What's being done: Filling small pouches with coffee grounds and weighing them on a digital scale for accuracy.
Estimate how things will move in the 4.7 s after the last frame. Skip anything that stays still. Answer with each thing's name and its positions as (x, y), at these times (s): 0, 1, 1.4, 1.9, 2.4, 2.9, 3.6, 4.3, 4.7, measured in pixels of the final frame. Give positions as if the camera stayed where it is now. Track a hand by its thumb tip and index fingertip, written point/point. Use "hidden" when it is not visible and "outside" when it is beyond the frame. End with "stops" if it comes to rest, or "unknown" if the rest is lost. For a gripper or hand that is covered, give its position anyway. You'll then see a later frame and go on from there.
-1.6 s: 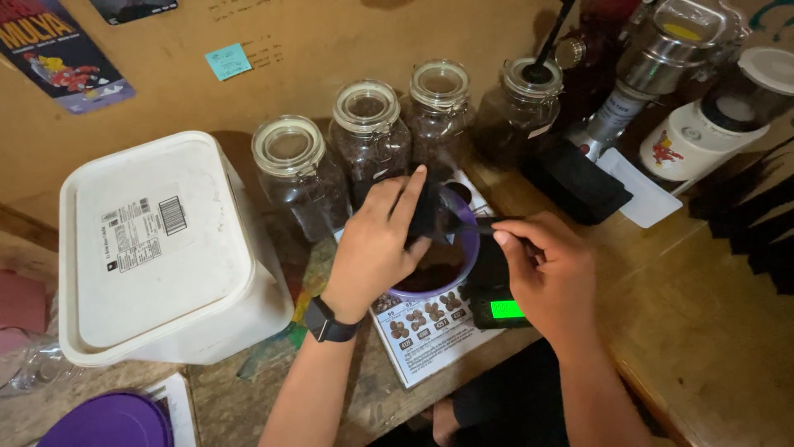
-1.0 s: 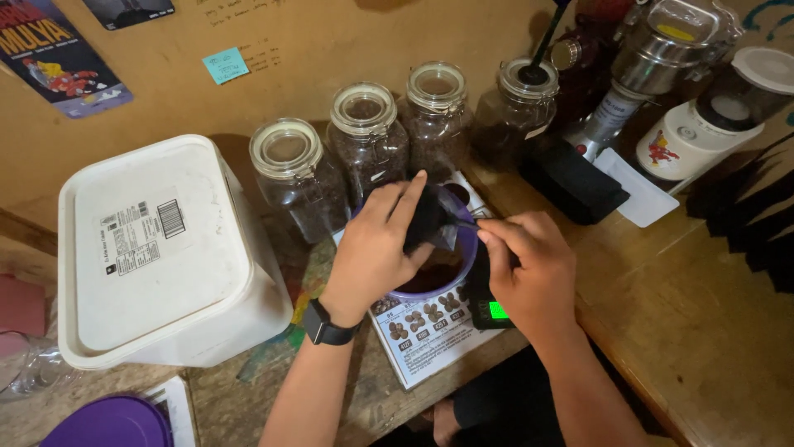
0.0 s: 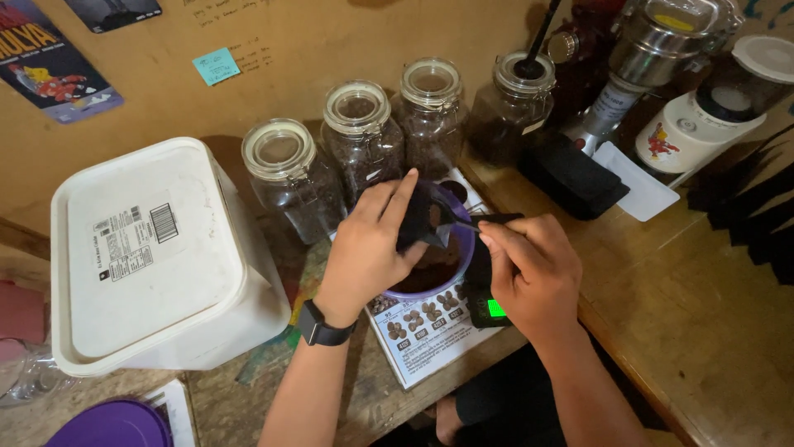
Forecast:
black foil-lined pouch: (422, 216) (421, 214) (409, 210) (386, 203) (411, 225) (451, 247) (512, 233) stops
long dark spoon: (469, 225) (476, 225) (487, 224) (460, 252) hidden hidden hidden (451, 269) (451, 269)
left hand: (418, 243)/(415, 172) (418, 243)/(413, 171) (411, 239)/(397, 167) (401, 227)/(368, 153) (461, 240)/(385, 162) (501, 277)/(421, 175) (440, 224)/(405, 165) (414, 216)/(425, 205) (396, 239)/(428, 223)
right hand: (487, 228)/(478, 223) (503, 228)/(497, 225) (520, 229)/(516, 229) (475, 260)/(463, 256) (433, 256)/(459, 216) (455, 244)/(468, 231) (494, 258)/(527, 279) (542, 271)/(573, 249) (524, 261)/(542, 247)

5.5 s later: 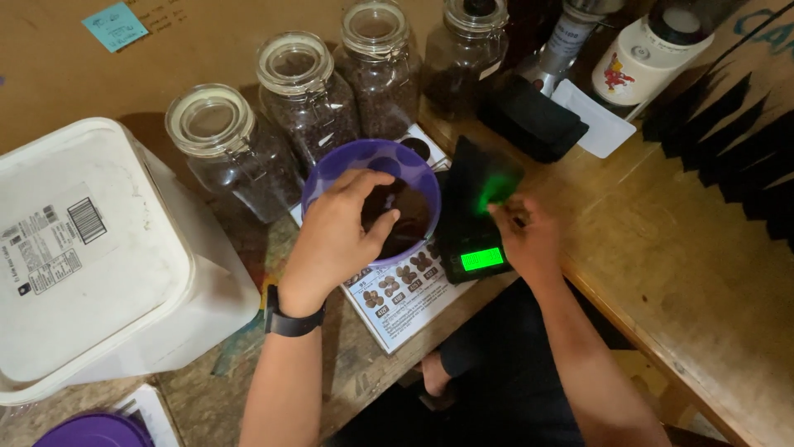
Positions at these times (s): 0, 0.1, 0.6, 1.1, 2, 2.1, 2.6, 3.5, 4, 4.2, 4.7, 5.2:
black foil-lined pouch: (479, 186) (477, 189) (429, 200) (396, 207) (333, 170) (329, 169) (338, 172) (400, 189) (405, 184) (399, 186) (388, 186) (387, 182)
long dark spoon: (419, 236) (419, 236) hidden hidden (399, 229) (400, 225) (426, 210) (417, 219) (414, 211) (440, 200) (465, 189) (466, 190)
left hand: (393, 215)/(396, 182) (395, 213)/(395, 178) (480, 246)/(375, 130) (438, 217)/(369, 138) (368, 182)/(305, 107) (362, 184)/(302, 108) (370, 191)/(313, 114) (393, 209)/(389, 140) (399, 218)/(398, 143) (395, 216)/(389, 137) (391, 216)/(381, 135) (390, 218)/(377, 136)
right hand: (489, 209)/(502, 205) (496, 205)/(505, 207) (457, 232)/(454, 217) (418, 217)/(413, 218) (405, 236)/(400, 232) (407, 230)/(401, 228) (462, 226)/(449, 215) (440, 229)/(431, 221) (428, 215)/(416, 210) (466, 209)/(459, 203) (513, 198)/(508, 191) (514, 201)/(509, 194)

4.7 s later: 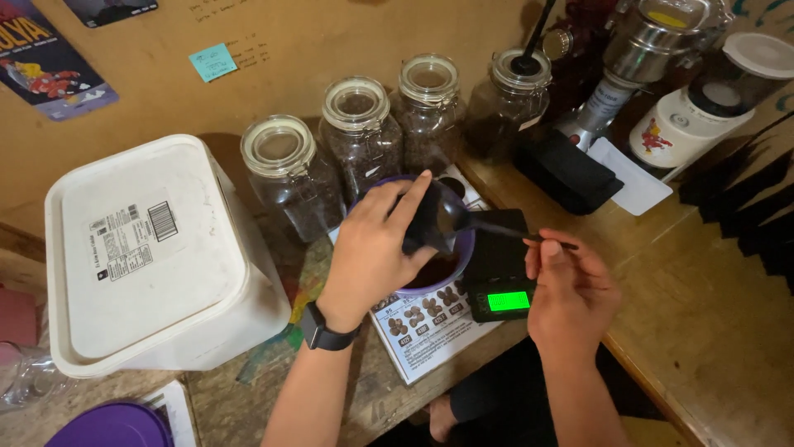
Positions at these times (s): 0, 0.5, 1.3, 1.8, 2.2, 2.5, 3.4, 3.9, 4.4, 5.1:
black foil-lined pouch: (429, 220) (429, 217) (405, 202) (459, 247) (548, 213) (513, 228) stops
long dark spoon: (502, 231) (503, 232) (445, 257) hidden hidden hidden (446, 268) stops
left hand: (428, 248)/(430, 175) (427, 250)/(426, 174) (430, 226)/(392, 152) (515, 283)/(451, 182) (502, 266)/(441, 167) (480, 241)/(430, 163) (458, 221)/(435, 174) (456, 220)/(434, 175) (451, 217)/(426, 172) (450, 216)/(426, 174)
right hand: (547, 245)/(542, 237) (548, 248)/(544, 240) (457, 269)/(453, 261) (446, 247)/(480, 213) (501, 234)/(532, 209) (489, 243)/(511, 222) (506, 253)/(530, 218) (503, 252)/(526, 220) stops

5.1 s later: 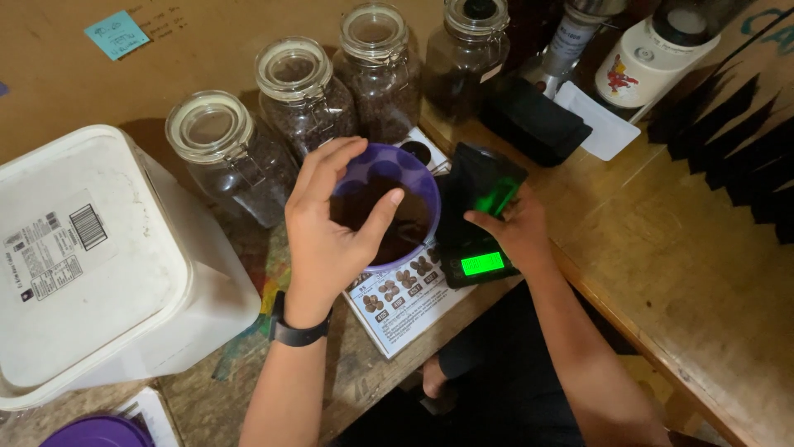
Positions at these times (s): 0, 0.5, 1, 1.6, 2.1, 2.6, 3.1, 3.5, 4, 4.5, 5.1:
black foil-lined pouch: (481, 190) (481, 190) (503, 173) (428, 221) (381, 199) (311, 166) (299, 161) (312, 175) (325, 176) (335, 178) (337, 181)
long dark spoon: (416, 242) (416, 242) (416, 242) (416, 242) (416, 242) (416, 242) (416, 242) (416, 242) (405, 220) (406, 208) (437, 221)
left hand: (397, 188)/(367, 144) (396, 189)/(368, 143) (408, 196)/(382, 150) (463, 254)/(399, 161) (405, 218)/(345, 136) (360, 194)/(275, 122) (346, 188)/(258, 120) (347, 196)/(272, 119) (357, 199)/(297, 119) (361, 205)/(316, 125) (361, 206)/(320, 129)
right hand: (465, 216)/(488, 180) (463, 218)/(485, 192) (472, 208)/(485, 204) (427, 216)/(438, 182) (391, 221)/(403, 176) (430, 375)/(434, 395) outside/(388, 413) (421, 245)/(432, 228) (418, 228)/(429, 224) (433, 231)/(430, 232) (457, 231)/(457, 226)

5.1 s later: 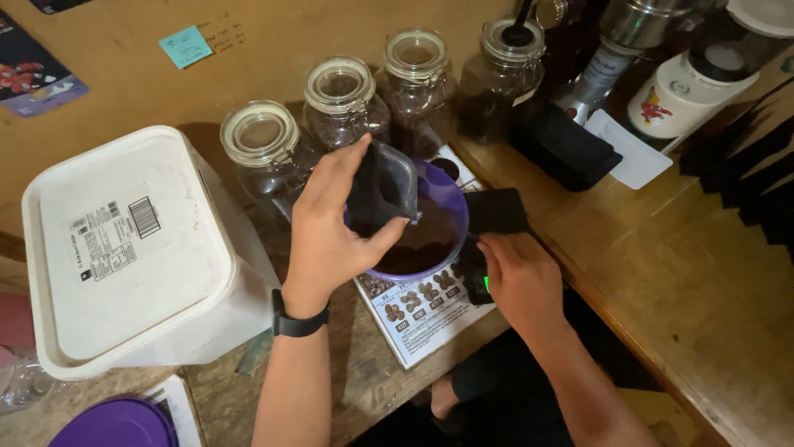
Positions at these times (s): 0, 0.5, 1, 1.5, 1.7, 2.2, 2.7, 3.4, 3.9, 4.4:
black foil-lined pouch: (380, 189) (399, 196) (417, 204) (442, 212) (445, 211) (428, 206) (415, 203) (375, 182) (419, 206) (508, 215)
long dark spoon: (465, 235) (511, 214) (493, 230) (475, 233) (469, 232) (498, 219) (501, 218) (448, 253) hidden hidden
left hand: (399, 214)/(369, 139) (407, 218)/(389, 150) (421, 224)/(408, 157) (439, 235)/(437, 169) (442, 240)/(442, 171) (423, 228)/(419, 159) (415, 225)/(408, 155) (389, 204)/(355, 138) (444, 223)/(393, 146) (503, 255)/(438, 161)
right hand: (485, 247)/(484, 241) (568, 249)/(570, 248) (529, 253)/(546, 250) (479, 232)/(480, 226) (475, 231)/(475, 229) (539, 222)/(537, 249) (552, 225)/(551, 259) (475, 269)/(475, 263) (432, 262)/(467, 219) (469, 242)/(486, 229)

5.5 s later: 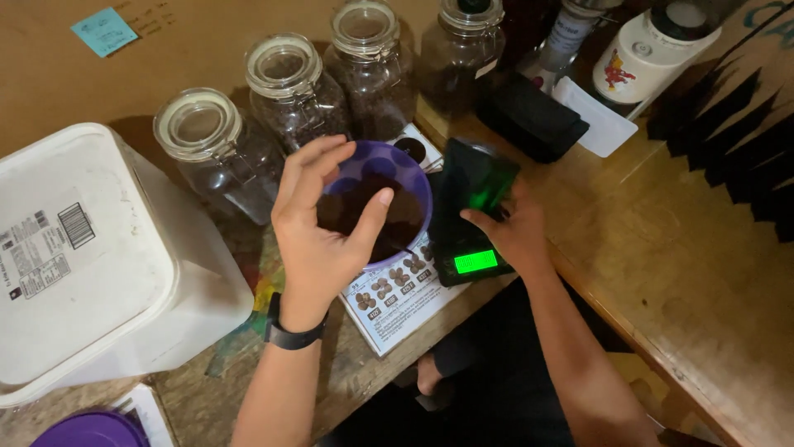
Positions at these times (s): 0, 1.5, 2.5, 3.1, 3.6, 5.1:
black foil-lined pouch: (475, 186) (416, 218) (288, 180) (308, 187) (308, 188) (362, 202)
long dark spoon: hidden hidden (383, 242) (383, 247) (391, 237) (381, 217)
left hand: (385, 188)/(356, 147) (462, 254)/(365, 147) (332, 194)/(258, 119) (325, 200)/(289, 132) (323, 202)/(287, 133) (370, 215)/(352, 148)
right hand: (461, 215)/(489, 175) (433, 220)/(422, 198) (403, 242)/(415, 204) (391, 270)/(391, 242) (405, 254)/(406, 238) (395, 225)/(398, 219)

